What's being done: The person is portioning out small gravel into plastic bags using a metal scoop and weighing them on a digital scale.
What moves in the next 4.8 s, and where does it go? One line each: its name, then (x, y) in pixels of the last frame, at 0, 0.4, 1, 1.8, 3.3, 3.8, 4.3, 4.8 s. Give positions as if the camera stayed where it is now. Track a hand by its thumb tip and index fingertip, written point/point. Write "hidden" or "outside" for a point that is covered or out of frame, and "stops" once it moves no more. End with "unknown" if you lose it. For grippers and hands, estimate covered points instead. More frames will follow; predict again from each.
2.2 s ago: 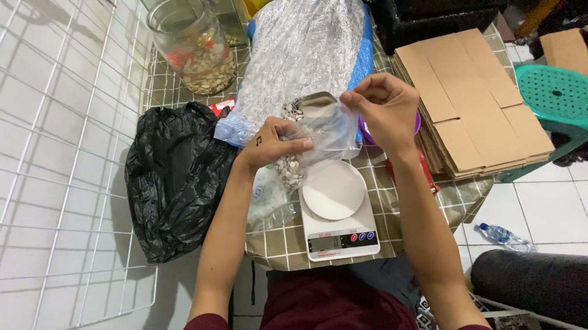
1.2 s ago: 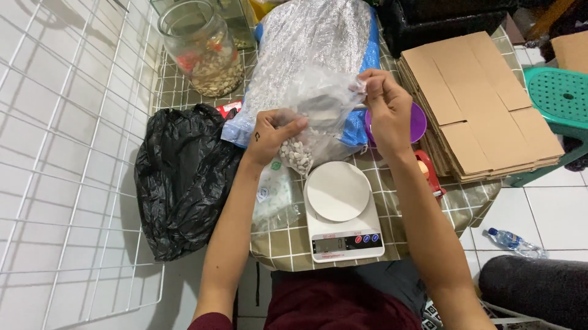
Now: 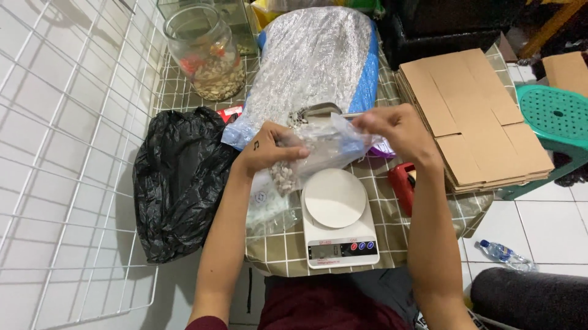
small clear plastic bag of gravel: (317, 151) (317, 152) (320, 156) (322, 157) (320, 153) (313, 140) (315, 133) (308, 125)
left hand: (311, 154)/(303, 159) (316, 158)/(308, 160) (317, 167)/(305, 169) (316, 169)/(301, 173) (304, 165)/(289, 170) (303, 142)/(291, 156) (303, 140)/(294, 146) (307, 117)/(305, 111)
right hand: (362, 119)/(359, 129) (334, 136)/(347, 132) (345, 125)/(352, 141) (344, 134)/(361, 117) (376, 109)/(377, 99) (349, 131)/(350, 130) (383, 112)/(387, 118) (309, 140)/(315, 109)

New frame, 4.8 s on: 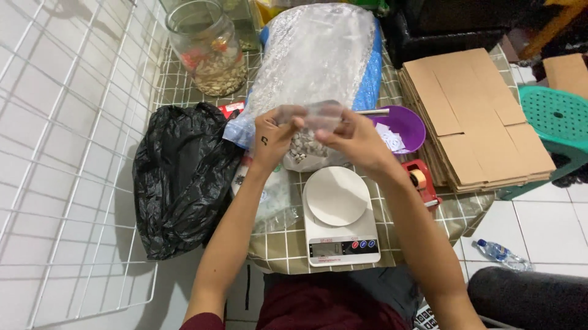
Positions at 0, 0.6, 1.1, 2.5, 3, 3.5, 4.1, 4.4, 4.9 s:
small clear plastic bag of gravel: (311, 124) (321, 122) (320, 137) (331, 132) (334, 146) (337, 171) (339, 191) (341, 200) (337, 208)
left hand: (310, 116)/(308, 110) (307, 116)/(322, 120) (297, 114)/(305, 110) (316, 130)/(317, 126) (310, 164)/(315, 159) (317, 194)/(318, 187) (316, 209)/(327, 210) (324, 224)/(329, 219) (319, 235)/(326, 234)
right hand: (311, 139)/(318, 109) (351, 103)/(339, 110) (351, 102)/(337, 105) (366, 120)/(353, 124) (369, 157)/(356, 155) (352, 187)/(346, 181) (359, 205)/(345, 207) (352, 222)/(343, 218) (362, 228)/(350, 249)

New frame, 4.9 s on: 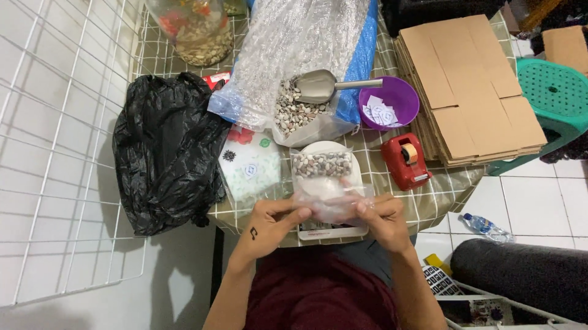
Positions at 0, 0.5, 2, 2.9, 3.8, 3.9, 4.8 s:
small clear plastic bag of gravel: (326, 182) (325, 181) (329, 186) (325, 183) (324, 167) stops
left hand: (308, 209)/(315, 208) (315, 209)/(319, 210) (322, 173)/(320, 148) (300, 229)/(319, 196) (309, 202)/(312, 202) (300, 193)/(306, 201) (303, 214)/(305, 179)
right hand: (351, 202)/(339, 222) (351, 207)/(340, 207) (364, 206)/(356, 214) (381, 205)/(327, 167) (357, 189)/(352, 201) (352, 183)/(354, 193) (342, 207)/(345, 169)

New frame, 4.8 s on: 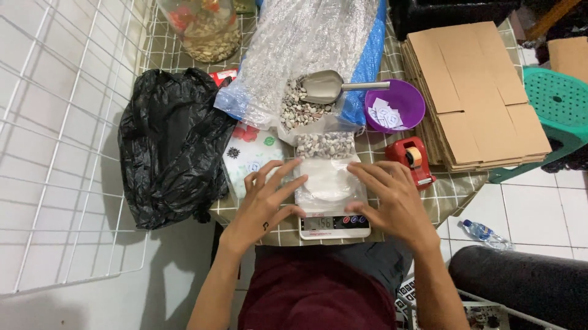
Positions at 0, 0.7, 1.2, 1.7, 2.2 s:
left hand: (306, 213)/(309, 178) (304, 185)/(296, 193) (312, 203)/(307, 187) (304, 181)/(306, 179) (301, 186)/(304, 181)
right hand: (345, 208)/(349, 170) (353, 179)/(359, 183) (346, 192)/(348, 180) (356, 176)/(356, 179) (351, 184)/(349, 178)

